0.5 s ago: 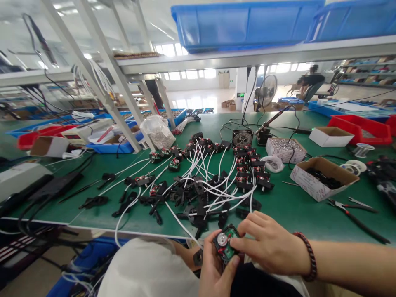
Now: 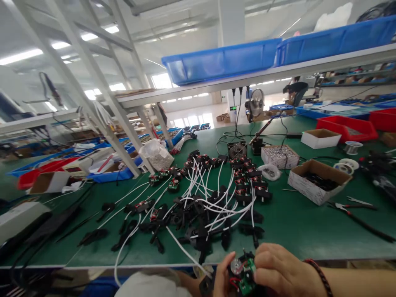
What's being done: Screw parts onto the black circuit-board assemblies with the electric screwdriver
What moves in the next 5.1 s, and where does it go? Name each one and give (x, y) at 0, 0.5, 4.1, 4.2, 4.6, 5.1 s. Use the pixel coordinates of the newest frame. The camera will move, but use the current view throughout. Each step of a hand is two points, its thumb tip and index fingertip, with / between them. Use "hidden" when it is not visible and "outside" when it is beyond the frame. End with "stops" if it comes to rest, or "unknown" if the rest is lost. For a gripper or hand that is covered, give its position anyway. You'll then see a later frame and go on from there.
black circuit-board assembly: (244, 273) (274, 219) (269, 206) stops
right hand: (264, 284)/(249, 281) (284, 224)/(276, 218) (297, 187)/(295, 187) (291, 208)/(288, 207) (258, 263)/(257, 263) (252, 259)/(253, 262)

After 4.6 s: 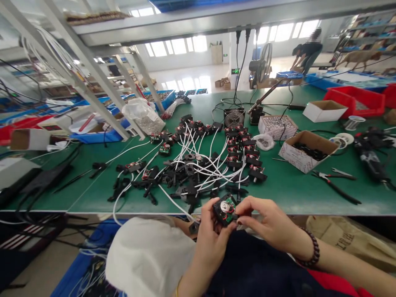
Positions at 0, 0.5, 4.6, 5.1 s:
right hand: (238, 215)/(237, 215) (233, 212)/(234, 214) (253, 144)/(256, 140) (253, 141)/(255, 137)

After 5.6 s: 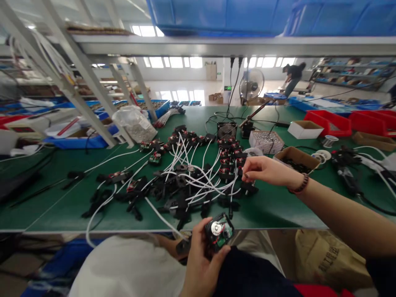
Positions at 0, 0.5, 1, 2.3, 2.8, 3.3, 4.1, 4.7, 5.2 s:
black electric screwdriver: (346, 176) (346, 176) (346, 176) (346, 176) (341, 165) (369, 156) (332, 162) (319, 170) (320, 171)
black circuit-board assembly: (219, 232) (220, 233) (221, 234) hidden hidden hidden (262, 216) stops
left hand: (223, 241)/(209, 221) (230, 248)/(213, 224) (227, 239)/(214, 225) unknown
right hand: (242, 176)/(244, 177) (232, 235)/(234, 241) (236, 241)/(227, 234) unknown

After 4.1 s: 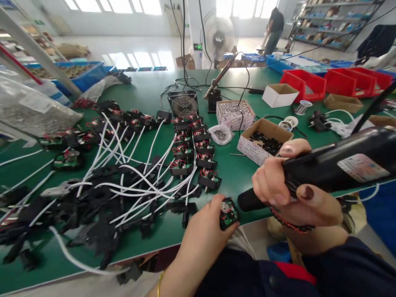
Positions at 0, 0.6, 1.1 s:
black electric screwdriver: (328, 169) (297, 171) (298, 171)
right hand: (315, 193)/(293, 157) (291, 187)/(290, 177) (287, 184)/(292, 181)

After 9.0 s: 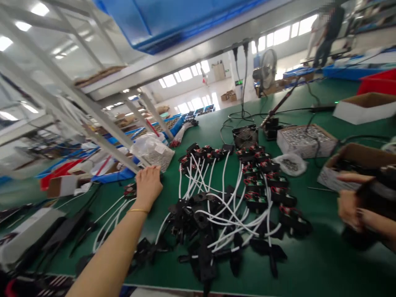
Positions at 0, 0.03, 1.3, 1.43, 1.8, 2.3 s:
black electric screwdriver: (377, 203) (377, 203) outside outside outside outside
black circuit-board assembly: (294, 221) (294, 221) (303, 237) (304, 237) (305, 241) (307, 242)
left hand: (159, 177)/(163, 168) (163, 175)/(167, 167) (316, 257)/(301, 224) (316, 254)/(303, 224) (316, 257)/(305, 229) (318, 258)/(304, 229)

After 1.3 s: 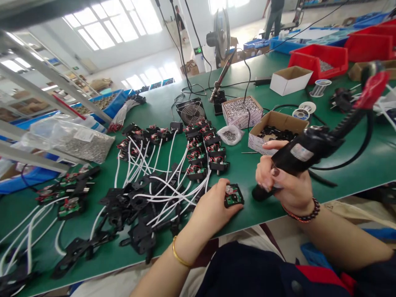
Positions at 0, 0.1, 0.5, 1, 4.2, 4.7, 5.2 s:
black electric screwdriver: (298, 157) (312, 162) (304, 161) (293, 161) hidden (300, 152) (315, 156)
black circuit-board assembly: (218, 165) (218, 165) (218, 165) (218, 165) (218, 165) (221, 172) (234, 195)
left hand: (239, 208)/(231, 187) (239, 205)/(233, 186) (239, 207)/(234, 190) (241, 207)/(234, 190) (121, 179)/(122, 175) (218, 179)/(216, 170) (232, 203)/(232, 191)
right hand: (271, 171)/(267, 151) (281, 172)/(283, 159) (279, 167)/(286, 161) (269, 169)/(279, 164) unknown

